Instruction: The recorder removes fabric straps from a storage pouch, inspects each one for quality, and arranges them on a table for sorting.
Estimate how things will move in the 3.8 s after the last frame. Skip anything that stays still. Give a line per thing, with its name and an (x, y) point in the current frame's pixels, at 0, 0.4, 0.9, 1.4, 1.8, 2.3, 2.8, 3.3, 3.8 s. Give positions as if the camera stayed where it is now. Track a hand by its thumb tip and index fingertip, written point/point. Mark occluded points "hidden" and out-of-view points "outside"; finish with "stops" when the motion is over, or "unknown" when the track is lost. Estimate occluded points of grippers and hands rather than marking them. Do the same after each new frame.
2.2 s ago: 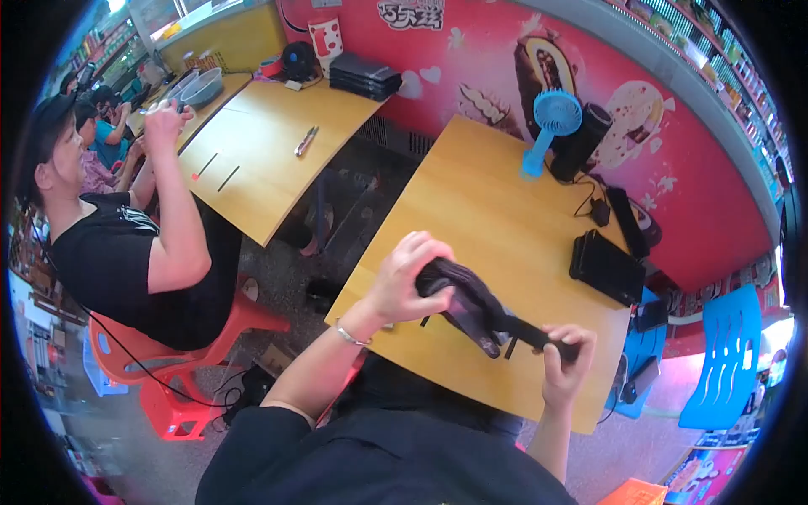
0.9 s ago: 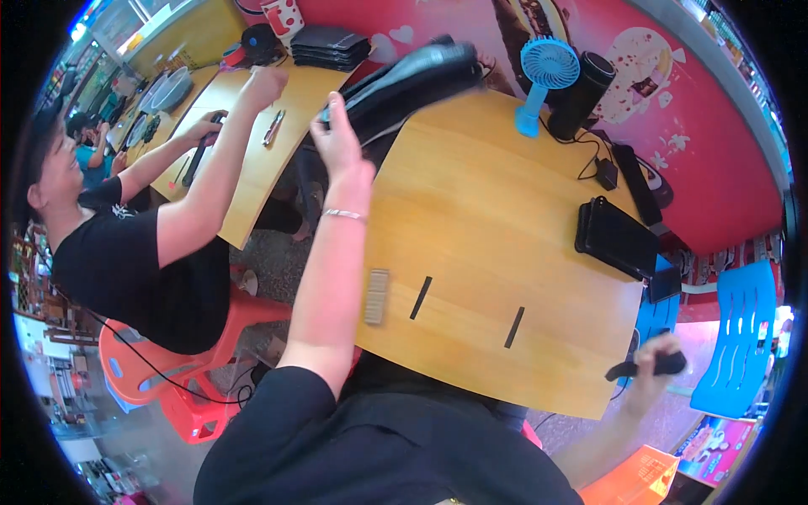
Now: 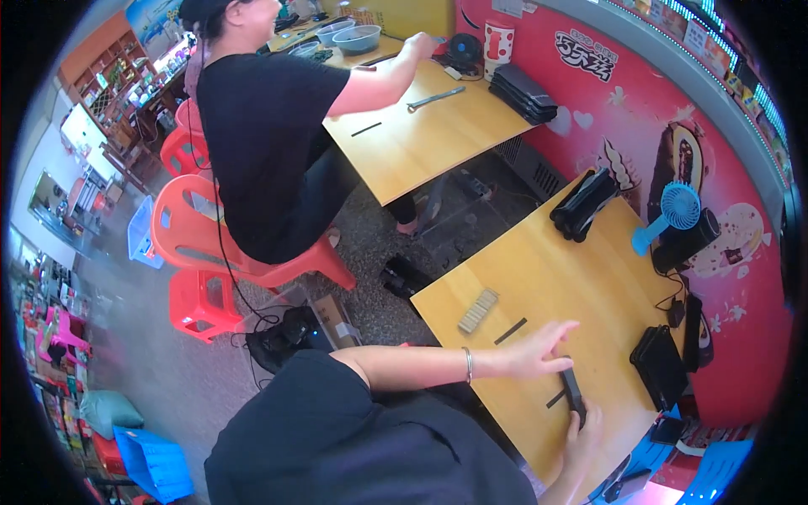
thin stack of gray-black straps: (572, 390) (626, 389) (557, 390) (545, 363) (578, 372) (587, 357) (621, 377) (595, 361) (588, 348)
small brown cardboard piece: (477, 311) (477, 311) (477, 311) (482, 301) (487, 293) (551, 248) stops
left hand: (571, 360)/(579, 320) (560, 372)/(573, 329) (555, 384)/(570, 357) (541, 339)/(554, 316) (475, 315)/(487, 302) (562, 314)/(572, 296) (559, 413)/(580, 375) (556, 396)/(570, 389) (553, 387)/(565, 376)
right hand: (580, 415)/(589, 399) (609, 427)/(620, 414) (559, 419)/(576, 402) (529, 408)/(561, 375) (550, 410)/(568, 391) (575, 401)/(589, 369) (578, 396)/(626, 376) (580, 398)/(618, 377) (564, 408)/(586, 390)

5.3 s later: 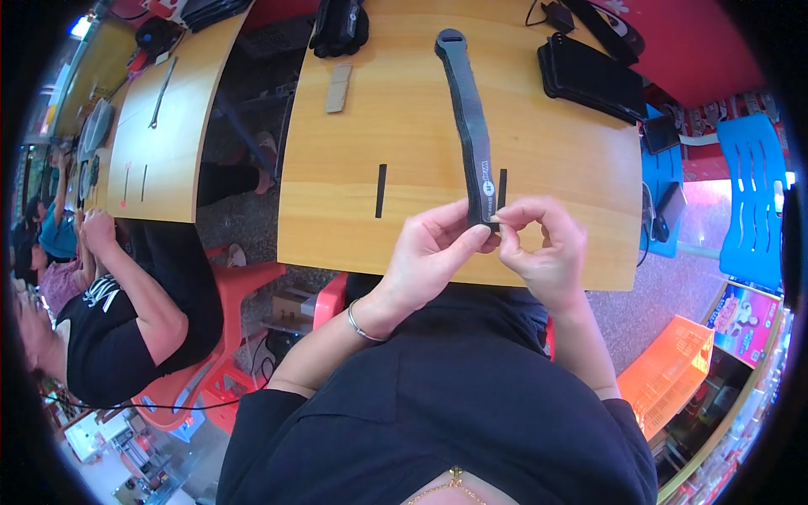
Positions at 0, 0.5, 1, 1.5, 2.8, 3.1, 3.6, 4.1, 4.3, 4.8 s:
thin stack of gray-black straps: (471, 130) (463, 133) (440, 147) (475, 155) (356, 136) (376, 141) (367, 155) (352, 156) (343, 159) (359, 140)
gray strap with white logo: hidden hidden hidden (487, 179) (393, 51) stops
left hand: (487, 224)/(500, 202) (475, 220)/(490, 197) (437, 224)/(456, 206) (442, 256)/(457, 247) (377, 231)/(385, 205) (403, 242)/(402, 220) (424, 267)/(404, 231) (431, 263)/(408, 228) (429, 259)/(408, 225) (427, 247)/(419, 221)
right hand: (501, 225)/(510, 207) (488, 223)/(492, 214) (453, 226)/(450, 204) (510, 143)/(504, 142) (425, 92)/(400, 72) (429, 223)/(406, 195) (436, 262)/(424, 228) (435, 257)/(424, 234) (434, 253)/(423, 233) (429, 242)/(424, 226)

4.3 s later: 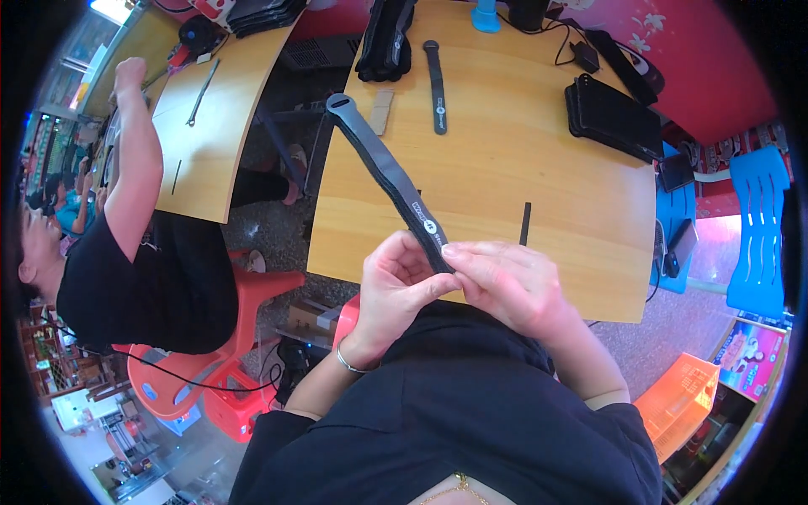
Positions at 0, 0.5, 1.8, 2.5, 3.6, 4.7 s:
thin stack of gray-black straps: (390, 181) (405, 165) (444, 172) (509, 244) (389, 164) (413, 159)
gray strap with white logo: hidden hidden (450, 181) (603, 171) (479, 52) (474, 73)
left hand: (458, 276)/(442, 245) (456, 266)/(451, 242) (453, 263)/(463, 245) (428, 309)/(437, 299) (377, 266)/(380, 257) (405, 253)/(408, 242)
right hand: (463, 271)/(457, 252) (460, 260)/(458, 245) (477, 248)/(481, 240) (663, 128)/(652, 121) (502, 67)/(503, 62) (585, 112)/(601, 77)

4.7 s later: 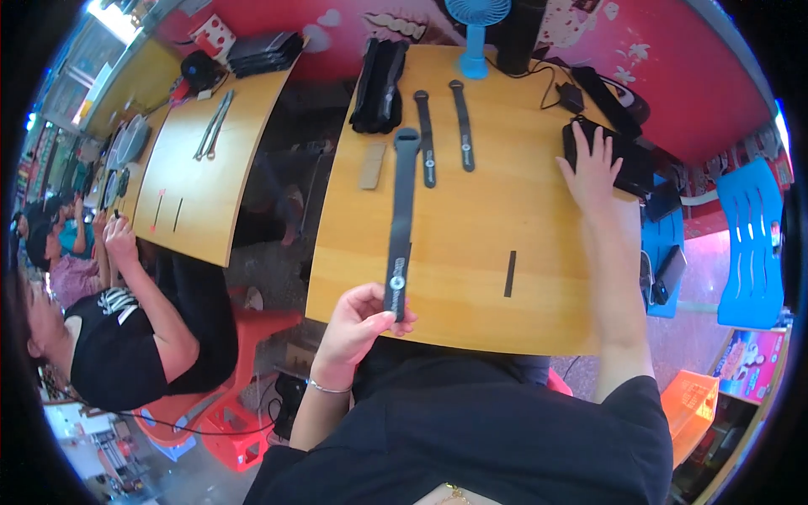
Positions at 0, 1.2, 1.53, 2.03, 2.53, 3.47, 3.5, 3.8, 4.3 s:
thin stack of gray-black straps: (401, 222) (435, 220) (432, 220) (417, 224) (417, 220) (423, 217) (421, 217) (418, 213) (429, 234)
left hand: (397, 311)/(399, 299) (438, 307)/(442, 282) (436, 304)/(439, 277) (442, 301)/(443, 277) (435, 297)/(436, 275) (443, 294)/(442, 278) (443, 293)/(441, 278) (449, 294)/(447, 280) (455, 297)/(463, 282)
right hand: (566, 157)/(582, 122) (457, 312)/(456, 278) (461, 306)/(456, 279) (462, 301)/(451, 277) (453, 300)/(451, 272) (452, 299)/(461, 284) (451, 299)/(460, 284) (461, 289)/(464, 283) (461, 288)/(467, 284)

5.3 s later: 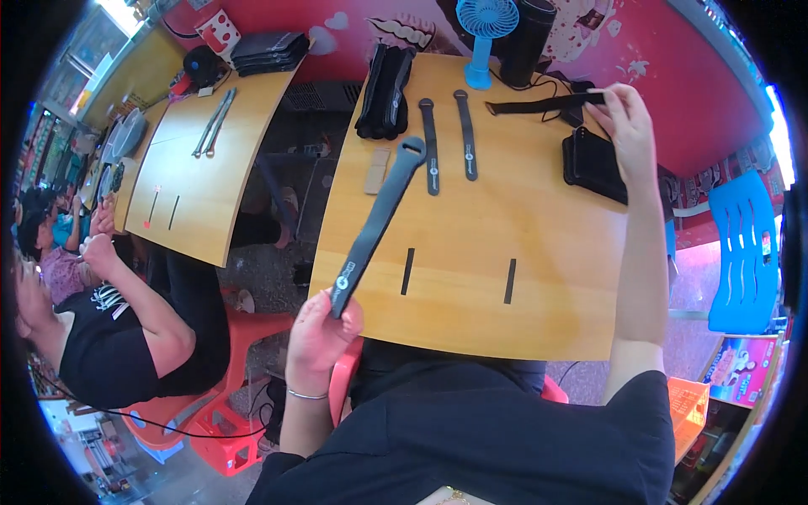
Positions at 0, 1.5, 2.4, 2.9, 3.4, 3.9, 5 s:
thin stack of gray-black straps: (379, 222) (366, 213) (399, 218) (435, 244) (436, 249) (433, 246) (418, 245)
gray strap with white logo: (467, 134) (452, 134) (447, 146) stops
gray strap with white logo: (545, 104) (475, 151) stops
left hand: (322, 289)/(355, 285) (346, 283)/(356, 277) (399, 288)/(405, 273) (446, 314)/(442, 306) (458, 314)/(452, 306) stops
right hand: (616, 88)/(608, 88) (431, 190)/(447, 158) (452, 245)/(455, 204) (472, 332)/(473, 309) (484, 331)/(483, 314) (479, 330)/(477, 315) (478, 326)/(468, 305)

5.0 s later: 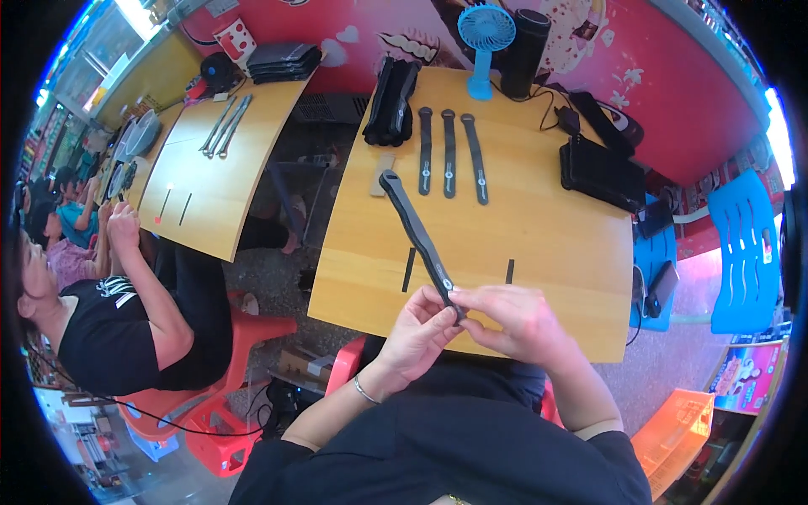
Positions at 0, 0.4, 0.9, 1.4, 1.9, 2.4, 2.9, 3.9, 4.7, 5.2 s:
thin stack of gray-black straps: (419, 240) (414, 235) (424, 219) (441, 230) (435, 236) (427, 234) (436, 228) (419, 231) (409, 231) (406, 232)
left hand: (452, 305)/(446, 298) (447, 300)/(439, 294) (440, 289)/(433, 281) (440, 295)/(440, 287) (451, 297)/(443, 291) (451, 290)/(440, 285) (453, 291)/(444, 286) (450, 288)/(450, 273) (432, 290)/(431, 283) (437, 303)/(437, 295)
right hand: (474, 318)/(464, 295) (467, 312)/(455, 283) (490, 279)/(498, 239) (475, 306)/(473, 288) (478, 310)/(474, 300) (476, 306)/(471, 289) (475, 303)/(466, 289) (462, 283)/(462, 279) (443, 294)/(440, 279) (448, 304)/(447, 294)

